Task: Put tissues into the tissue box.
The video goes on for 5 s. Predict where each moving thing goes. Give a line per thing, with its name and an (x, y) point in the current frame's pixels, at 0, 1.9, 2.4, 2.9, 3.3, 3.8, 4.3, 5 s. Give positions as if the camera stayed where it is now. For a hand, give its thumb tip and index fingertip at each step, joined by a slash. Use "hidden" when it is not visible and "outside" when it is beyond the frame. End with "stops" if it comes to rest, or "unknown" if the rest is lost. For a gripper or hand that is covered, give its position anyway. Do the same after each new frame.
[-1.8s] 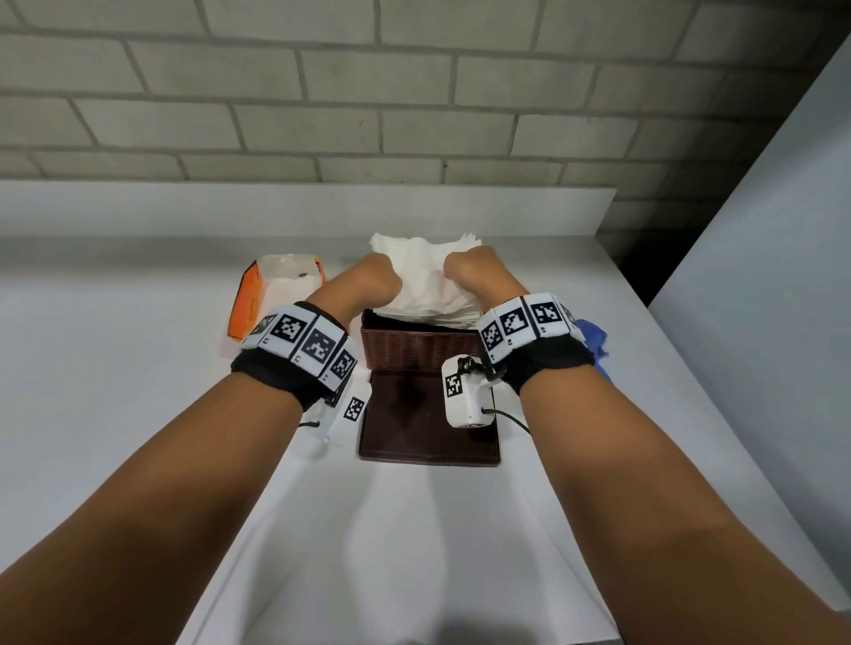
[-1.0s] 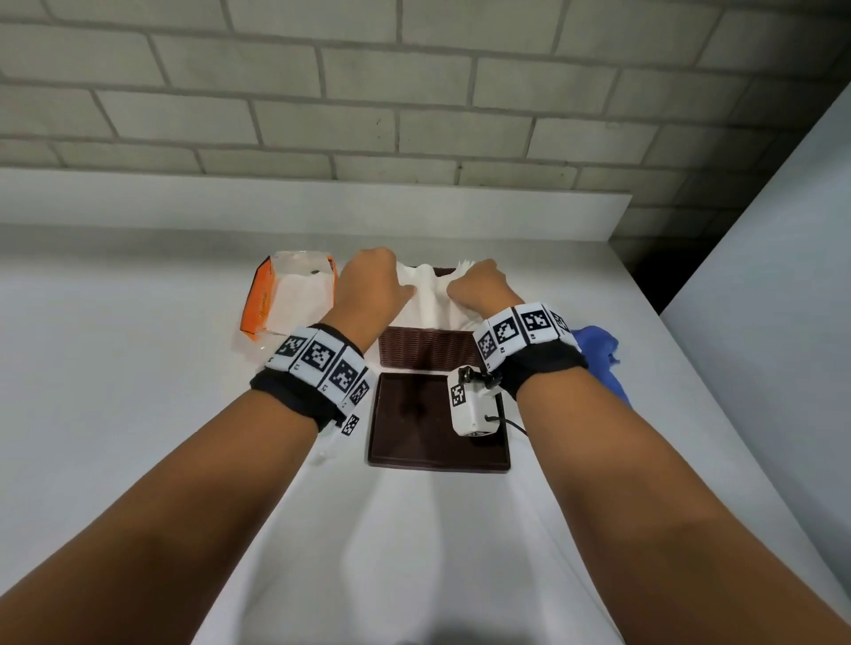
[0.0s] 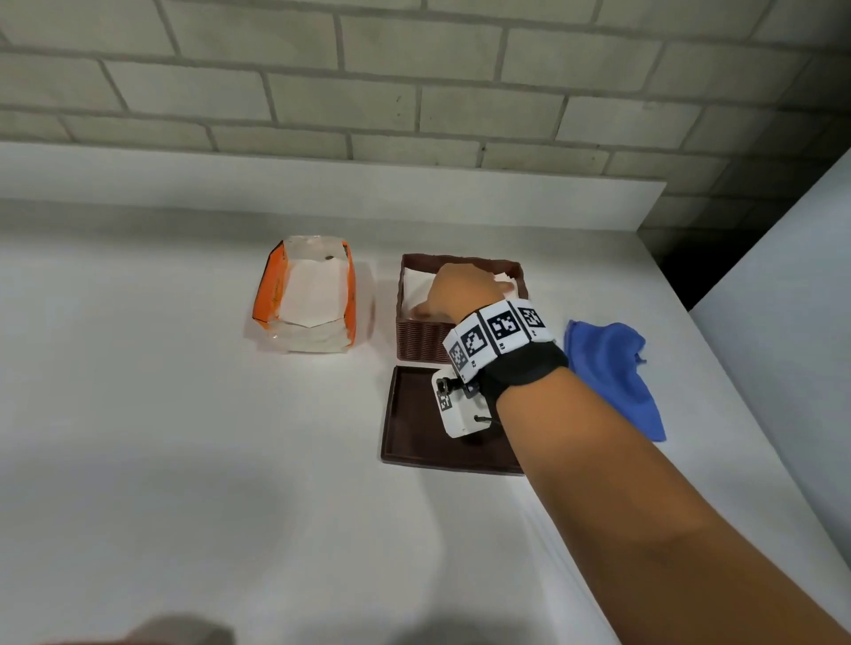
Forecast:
thinner stack of white tissues: (312, 291) (312, 291) (308, 281) (298, 259) (274, 206) (455, 258) (477, 296) (477, 286)

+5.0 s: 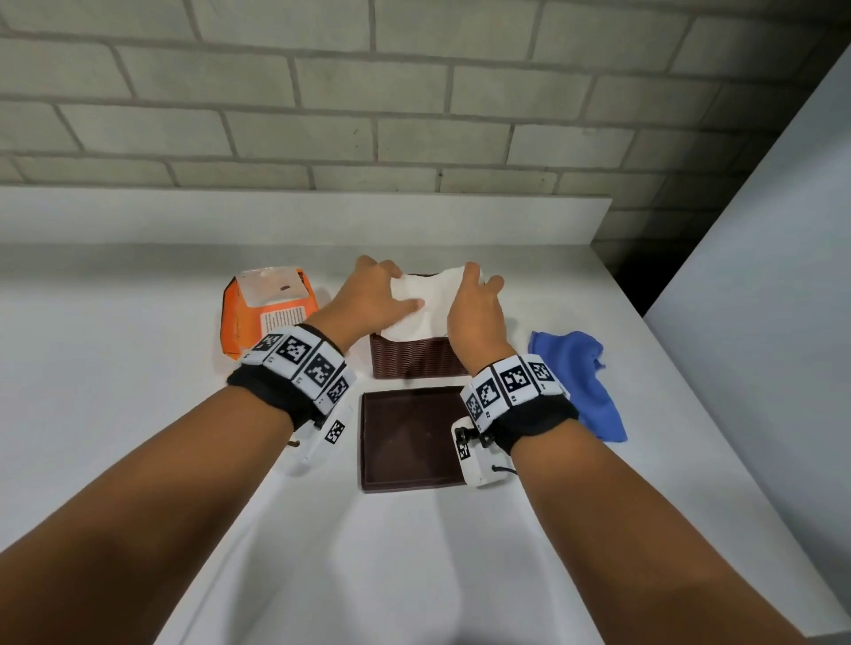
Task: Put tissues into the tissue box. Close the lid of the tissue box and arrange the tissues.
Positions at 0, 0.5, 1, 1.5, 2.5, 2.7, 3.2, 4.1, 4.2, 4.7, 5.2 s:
thinner stack of white tissues: (425, 305) (420, 306) (412, 305) (422, 304) (448, 319) (448, 319) (448, 319) hidden hidden hidden hidden
flat dark brown lid: (423, 438) (423, 438) (423, 438) (427, 437) (370, 348) (373, 244) (423, 252) (433, 296) stops
left hand: (419, 297)/(398, 271) (397, 285)/(396, 267) (428, 350)/(405, 302) (374, 412)/(347, 412) (312, 334)/(303, 312) (286, 240)/(285, 217) (362, 251)/(363, 217) (381, 301)/(375, 313) (381, 299)/(374, 314) (414, 280)/(395, 254) (405, 287)/(388, 258)
right hand: (468, 303)/(467, 270) (448, 305)/(455, 290) (420, 320)/(439, 286) (375, 330)/(385, 293) (450, 267)/(460, 280) (463, 247)/(457, 278) (474, 266)/(477, 271) (481, 289)/(494, 291) (480, 290)/(494, 293) (453, 273)/(467, 254) (451, 286)/(465, 264)

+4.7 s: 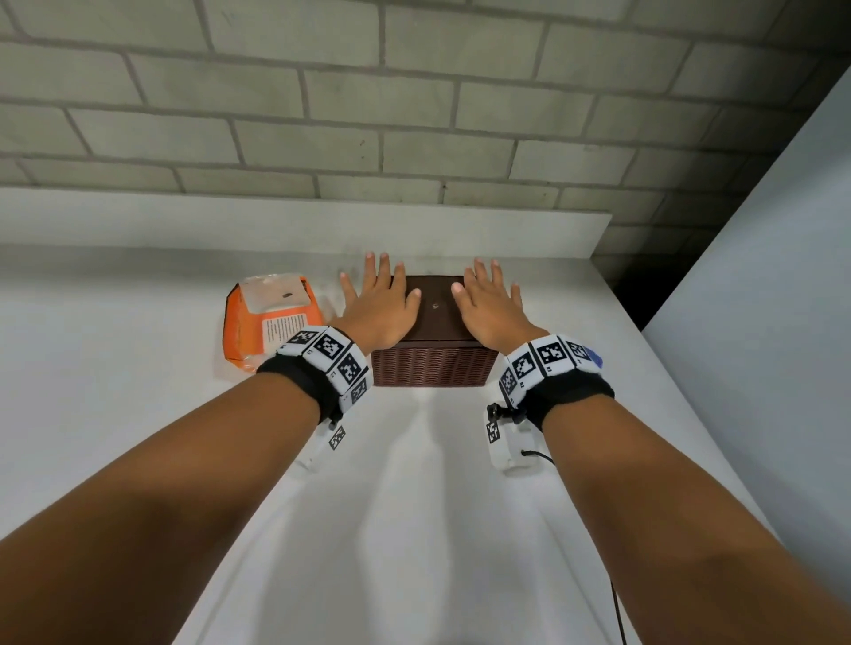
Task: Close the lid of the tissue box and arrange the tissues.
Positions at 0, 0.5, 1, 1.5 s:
flat dark brown lid: (435, 307) (434, 310) (434, 311) (435, 349)
brown woven tissue box: (433, 354) (433, 354) (434, 349) (435, 304)
left hand: (417, 291)/(398, 264) (407, 297)/(391, 268) (368, 254)/(398, 295) (357, 205)/(391, 268)
right hand: (456, 284)/(470, 266) (453, 297)/(467, 276) (503, 269)/(483, 321) (516, 251)/(482, 281)

